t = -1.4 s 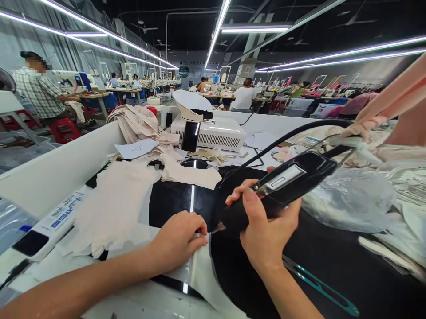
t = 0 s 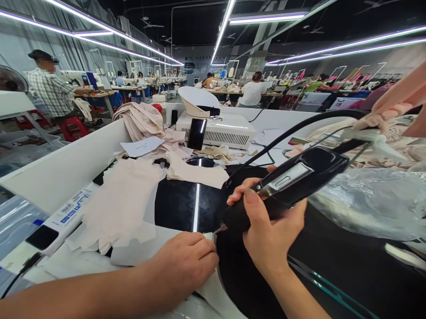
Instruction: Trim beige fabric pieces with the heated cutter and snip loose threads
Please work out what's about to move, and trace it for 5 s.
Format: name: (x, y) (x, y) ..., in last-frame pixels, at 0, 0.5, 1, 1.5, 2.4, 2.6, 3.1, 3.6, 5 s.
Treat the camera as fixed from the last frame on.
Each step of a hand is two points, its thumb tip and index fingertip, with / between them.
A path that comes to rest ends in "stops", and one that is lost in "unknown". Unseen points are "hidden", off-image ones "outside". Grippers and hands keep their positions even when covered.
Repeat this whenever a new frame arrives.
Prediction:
black heated cutter: (285, 187) (288, 186) (289, 185) (291, 185) (291, 187) (289, 186) (295, 186) (286, 187) (359, 243)
beige fabric piece: (194, 264) (193, 264) (192, 264) (192, 264) (192, 265) (191, 265) (191, 265) (191, 266) (169, 238)
left hand: (210, 262)/(209, 268) (210, 257)/(215, 252) (209, 254)/(214, 254) (209, 257)/(214, 253) (206, 257)/(212, 256) (204, 256)/(211, 257) (204, 254)/(210, 258) (207, 258)/(209, 260) (214, 291)/(213, 272)
right hand: (242, 186)/(266, 181) (241, 183)/(269, 175) (242, 183)/(268, 174) (243, 183)/(271, 172) (240, 184)/(268, 174) (239, 183)/(266, 174) (239, 182)/(268, 173) (236, 185)/(264, 175) (267, 228)/(305, 208)

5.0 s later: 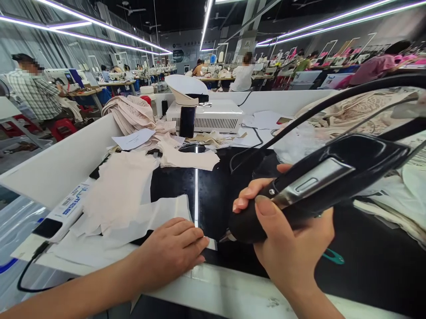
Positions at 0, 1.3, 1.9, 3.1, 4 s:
black heated cutter: (315, 190) (325, 192) (322, 196) (286, 176) (297, 178)
left hand: (209, 255)/(209, 242) (209, 257)/(210, 242) (201, 257)/(205, 245) (201, 252)/(205, 242) (201, 252)/(206, 242)
right hand: (246, 192)/(277, 171) (250, 194)/(282, 172) (254, 196)/(281, 176) (230, 178)/(260, 161) (237, 183)/(268, 165)

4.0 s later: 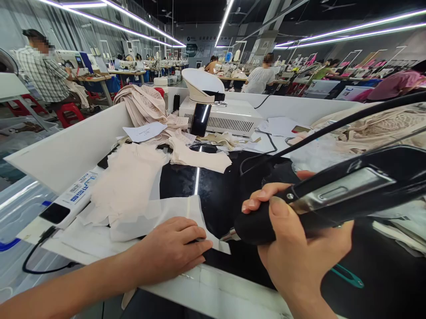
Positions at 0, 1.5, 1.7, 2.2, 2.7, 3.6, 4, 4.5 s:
black heated cutter: (341, 195) (360, 213) (357, 211) (326, 177) (305, 179) (287, 179) (295, 176) (278, 178)
beige fabric piece: (174, 214) (175, 213) (174, 212) (192, 224) (185, 244) (178, 243) stops
left hand: (208, 255)/(212, 245) (203, 252)/(210, 244) (203, 252)/(211, 242) (185, 240)/(197, 238) (208, 233)/(219, 218) (200, 241)/(209, 217) stops
right hand: (262, 191)/(301, 175) (271, 199)/(309, 184) (273, 198)/(309, 184) (275, 170)/(296, 177) (262, 174)/(282, 177) (248, 174)/(267, 172) (255, 168)/(277, 168) (246, 171)/(265, 171)

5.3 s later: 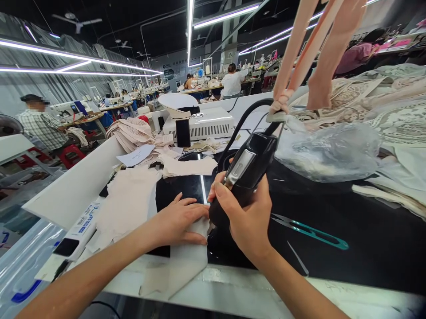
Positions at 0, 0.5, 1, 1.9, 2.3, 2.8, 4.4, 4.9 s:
black heated cutter: (245, 177) (245, 180) (248, 179) (254, 172) (248, 174) (251, 176) hidden (236, 161)
beige fabric piece: (184, 257) (184, 257) (186, 257) (194, 256) (196, 256) (196, 257) (191, 249) (194, 252)
left hand: (205, 244)/(212, 221) (205, 245)/(213, 220) (207, 247)/(210, 219) (198, 245)/(203, 243) (205, 250)/(208, 241) (197, 248)/(200, 246) (188, 226)/(195, 225) (187, 228)/(197, 228)
right hand: (213, 181)/(227, 175) (213, 183)/(226, 178) (215, 182)/(227, 179) (218, 177)/(236, 174) (214, 181)/(232, 176) (214, 183)/(234, 179) unknown

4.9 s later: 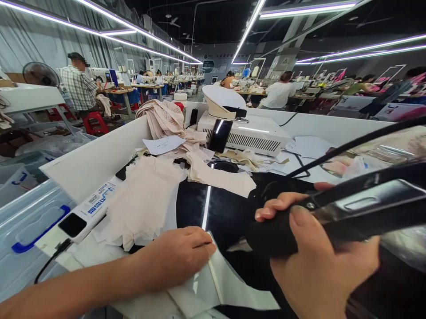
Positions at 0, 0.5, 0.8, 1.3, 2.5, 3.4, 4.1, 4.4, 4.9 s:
black heated cutter: (353, 217) (313, 198) (307, 198) (329, 212) (299, 208) (312, 212) (310, 212) (324, 224) (407, 254)
beige fabric piece: (206, 284) (208, 282) (208, 281) (205, 282) (201, 277) (193, 266) (202, 279) (203, 280) (205, 273)
left hand: (204, 250)/(214, 254) (206, 252)/(215, 255) (206, 253)/(215, 253) (208, 254)/(215, 254) (205, 253)/(214, 250) (203, 258)/(208, 259) (210, 268)/(220, 270) (210, 269)/(221, 268) (223, 280)/(230, 278)
right hand: (280, 198)/(318, 188) (254, 189)/(277, 183) (251, 191)/(275, 183) (264, 201)/(287, 193) (254, 202)/(277, 200) (260, 203)/(285, 198) (268, 208)/(289, 211) (275, 216)/(298, 214) (324, 239)/(365, 230)

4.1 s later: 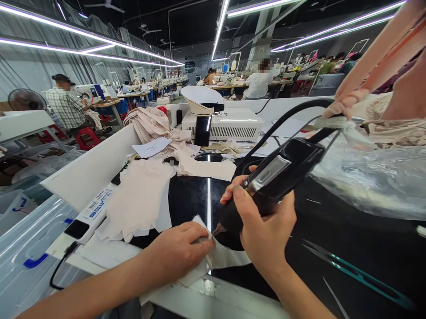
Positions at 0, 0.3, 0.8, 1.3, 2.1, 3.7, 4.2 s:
black heated cutter: (272, 181) (282, 188) (337, 197) (355, 208) (326, 195) (323, 173) (328, 163)
beige fabric piece: (198, 257) (200, 257) (200, 250) (197, 247) (200, 248) (197, 246) (206, 256)
left hand: (204, 246)/(214, 247) (204, 247)/(214, 245) (215, 252)/(222, 250) (220, 262)/(230, 258) (220, 260)/(231, 256) (194, 220)/(191, 220) (209, 231)/(201, 226)
right hand: (232, 182)/(249, 181) (237, 186)/(255, 182) (269, 195)/(297, 183) (274, 206)/(311, 191) (258, 197)/(285, 183) (268, 200)/(277, 187) (318, 252)/(305, 230)

